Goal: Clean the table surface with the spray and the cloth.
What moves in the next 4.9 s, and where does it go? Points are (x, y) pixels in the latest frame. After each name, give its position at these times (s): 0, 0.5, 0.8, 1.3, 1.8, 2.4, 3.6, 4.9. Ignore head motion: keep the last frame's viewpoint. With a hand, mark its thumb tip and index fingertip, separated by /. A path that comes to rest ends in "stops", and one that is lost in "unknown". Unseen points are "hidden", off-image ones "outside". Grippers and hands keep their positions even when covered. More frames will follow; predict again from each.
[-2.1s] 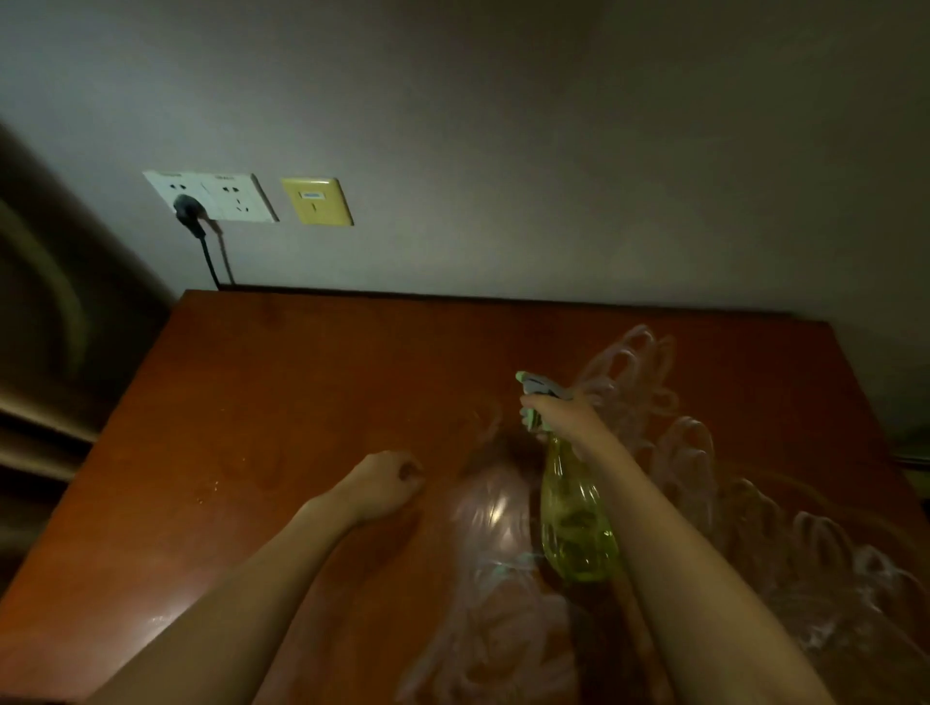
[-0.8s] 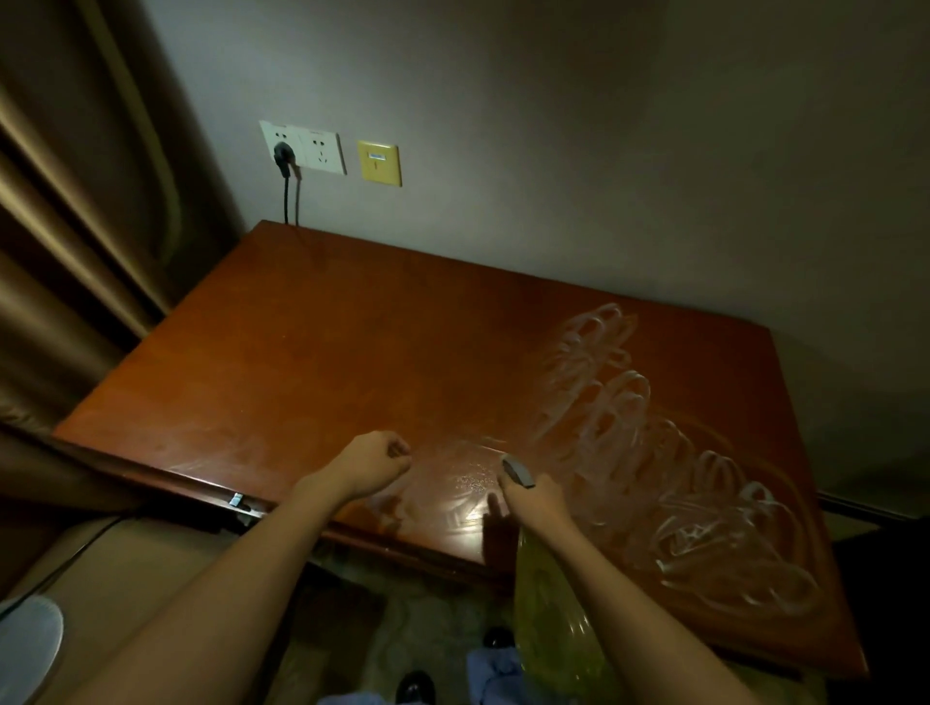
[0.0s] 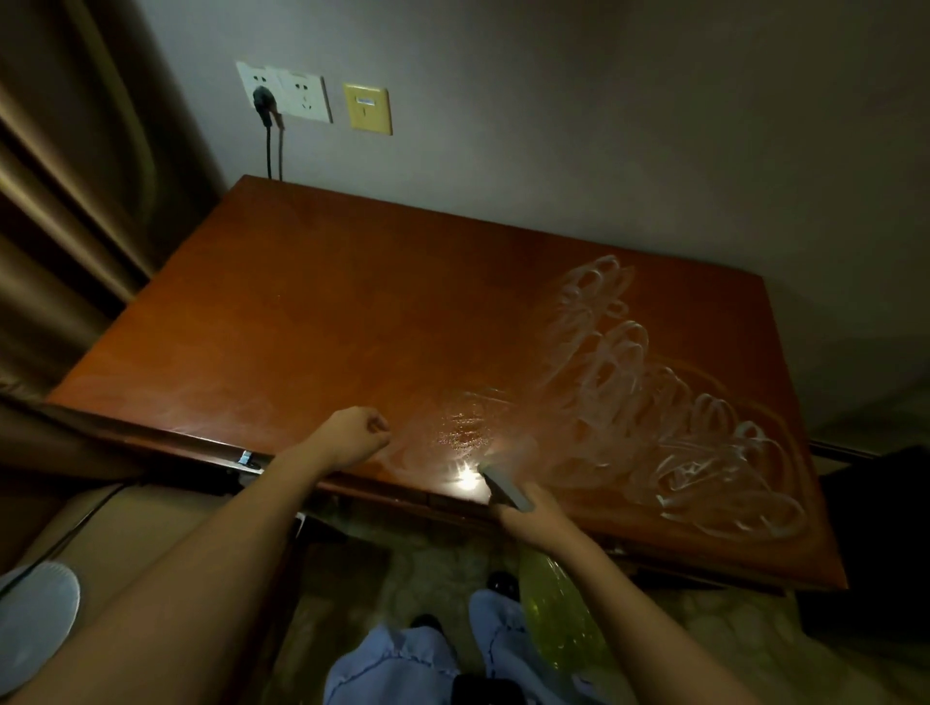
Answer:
yellow-green spray bottle: (555, 596) (557, 632) (517, 602) (595, 627) (640, 552) (667, 464) (647, 333) (806, 445)
left hand: (387, 428)/(386, 422) (391, 434)/(386, 428) (364, 422)/(361, 416) (418, 435)/(417, 432) (496, 390)/(492, 390) (527, 362)/(520, 360) (522, 293)/(518, 298) (644, 356)/(631, 354)
right hand: (496, 504)/(502, 511) (494, 499)/(508, 525) (440, 495)/(456, 514) (533, 491)/(542, 519) (591, 434)/(603, 457) (608, 374)/(620, 388) (627, 256)/(628, 267) (757, 343)/(764, 362)

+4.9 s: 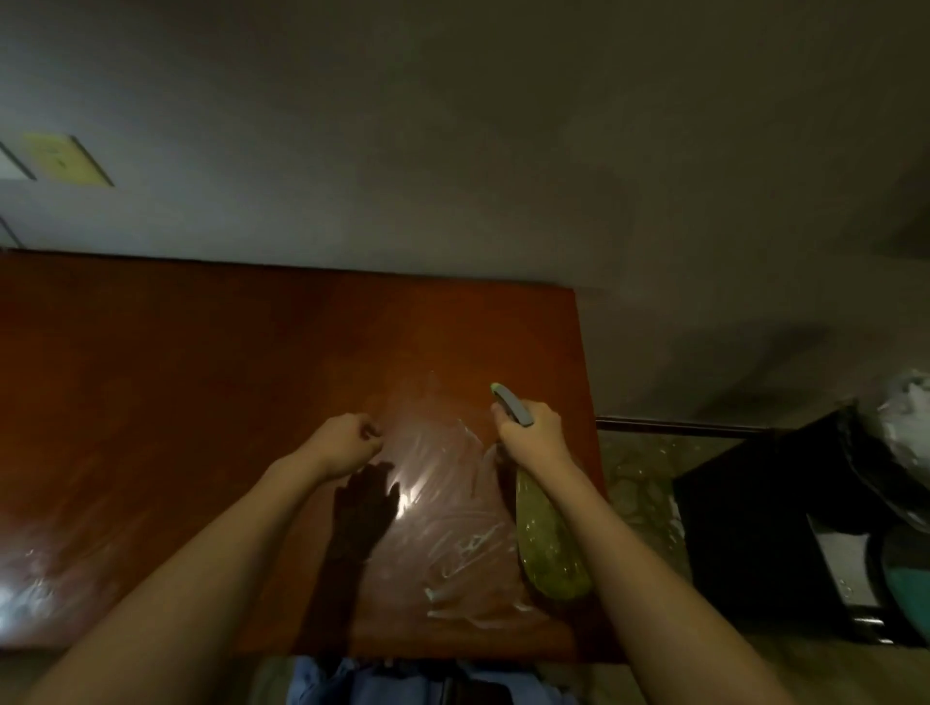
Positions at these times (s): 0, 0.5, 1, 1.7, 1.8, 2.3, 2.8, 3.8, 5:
yellow-green spray bottle: (545, 523) (546, 578) outside outside outside outside outside (620, 487) outside
left hand: (381, 433)/(379, 426) (332, 484)/(330, 476) (254, 621)/(258, 604) (260, 688)/(269, 659) (279, 678)/(286, 650) (350, 647)/(354, 624) (421, 586)/(420, 566) (452, 392)/(447, 389) outside
right hand: (497, 401)/(502, 425) (472, 458)/(487, 486) (440, 613)/(447, 656) outside outside outside (580, 650)/(580, 696) (598, 369)/(603, 390) outside

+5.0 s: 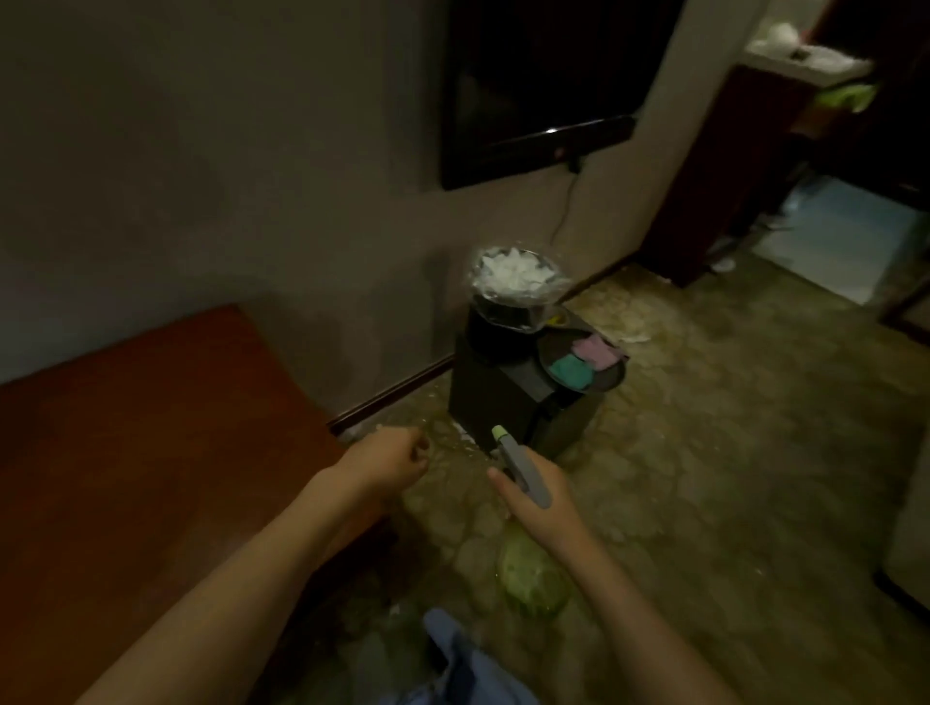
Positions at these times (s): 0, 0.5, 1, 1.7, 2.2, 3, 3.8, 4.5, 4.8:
yellow-green spray bottle: (529, 549) (725, 531) (719, 401) (613, 320) (581, 318) (564, 326) stops
left hand: (428, 453)/(432, 445) (613, 420)/(609, 417) (614, 364)/(607, 364) (582, 320)/(575, 330) (583, 357)/(576, 365) (571, 360)/(572, 368) (578, 394)/(573, 404) (577, 389)/(569, 396) (572, 380)/(570, 389)
right hand: (489, 471)/(499, 470) (704, 456)/(707, 455) (704, 360)/(715, 360) (606, 304)/(608, 302) (576, 310)/(575, 302) (572, 315)/(555, 312) (573, 379)/(549, 365) (582, 377)/(574, 374) (586, 364)/(578, 360)

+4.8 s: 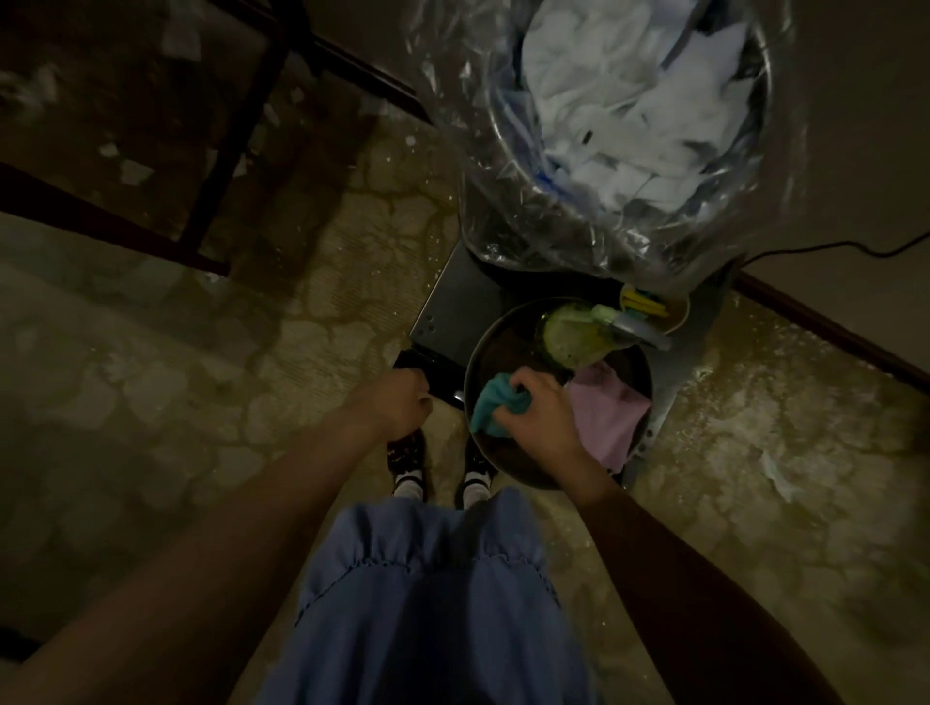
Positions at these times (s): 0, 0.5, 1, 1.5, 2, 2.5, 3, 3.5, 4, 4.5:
teal cleaning cloth: (498, 403) (386, 316) hidden hidden hidden hidden hidden outside outside outside
left hand: (426, 393)/(417, 395) (259, 334)/(254, 327) outside outside unknown
right hand: (498, 413)/(507, 393) (372, 305)/(391, 265) unknown

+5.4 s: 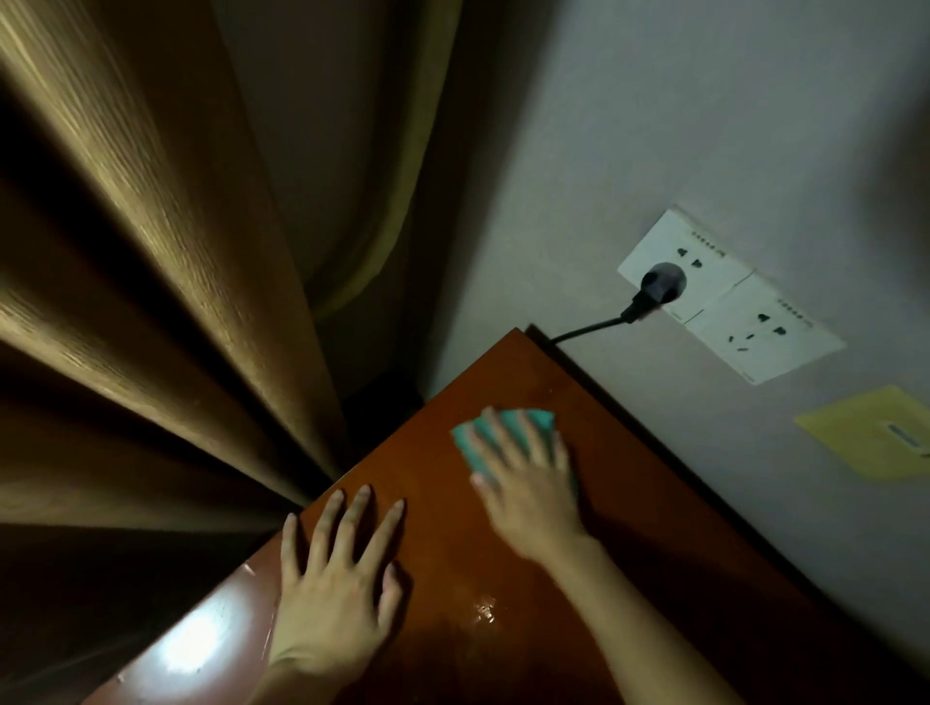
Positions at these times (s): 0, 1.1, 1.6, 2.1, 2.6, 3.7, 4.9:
teal cleaning cloth: (506, 440) (488, 498) (379, 527) (368, 504) (453, 578) (257, 693) outside
left hand: (394, 545)/(391, 511) (384, 571)/(377, 517) (299, 674)/(296, 603) outside/(230, 644) outside/(191, 663) outside outside
right hand: (478, 458)/(474, 424) (453, 530)/(449, 465) (326, 560)/(321, 497) (310, 528)/(306, 468) (385, 585)/(398, 518) outside/(176, 667) outside

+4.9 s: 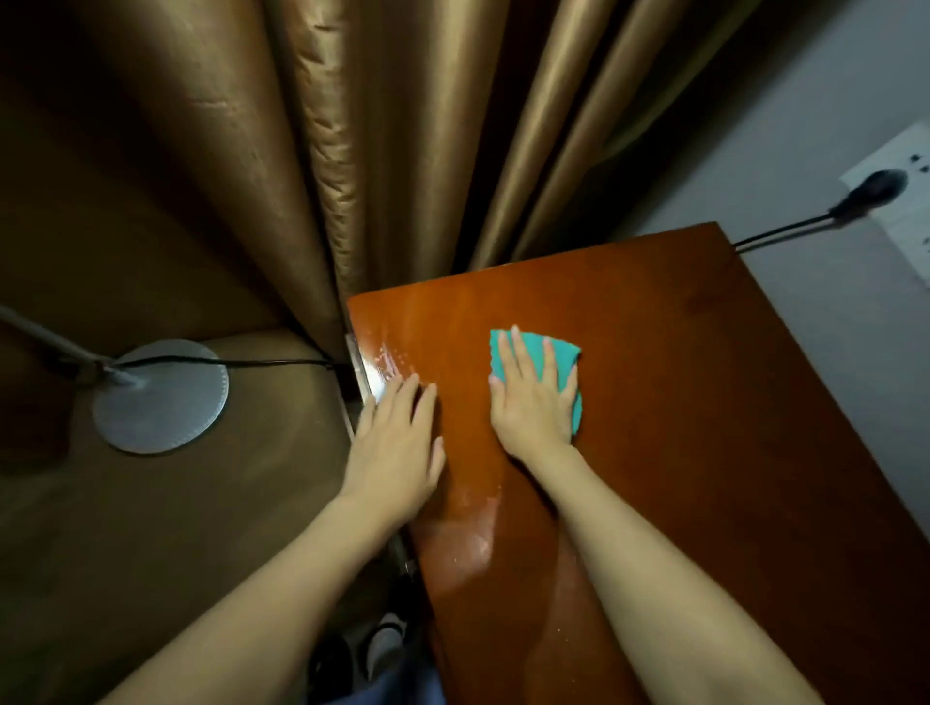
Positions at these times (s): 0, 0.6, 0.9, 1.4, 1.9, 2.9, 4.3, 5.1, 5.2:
teal cleaning cloth: (536, 371) (652, 394) (695, 386) (737, 358) (766, 319) (797, 375) (766, 332) (688, 474) (721, 495)
left hand: (442, 436)/(427, 380) (594, 429)/(562, 359) (622, 403)/(597, 335) (668, 375)/(646, 312) (693, 353)/(681, 299) (693, 372)/(683, 321) (684, 369)/(677, 321) (610, 460)/(612, 405) (591, 480)/(595, 420)
right hand: (494, 374)/(503, 333) (611, 389)/(630, 350) (657, 380)/(672, 345) (698, 347)/(717, 317) (728, 308)/(744, 281) (755, 358)/(774, 332) (730, 320)/(740, 292) (646, 489)/(645, 443) (676, 497)/(682, 453)

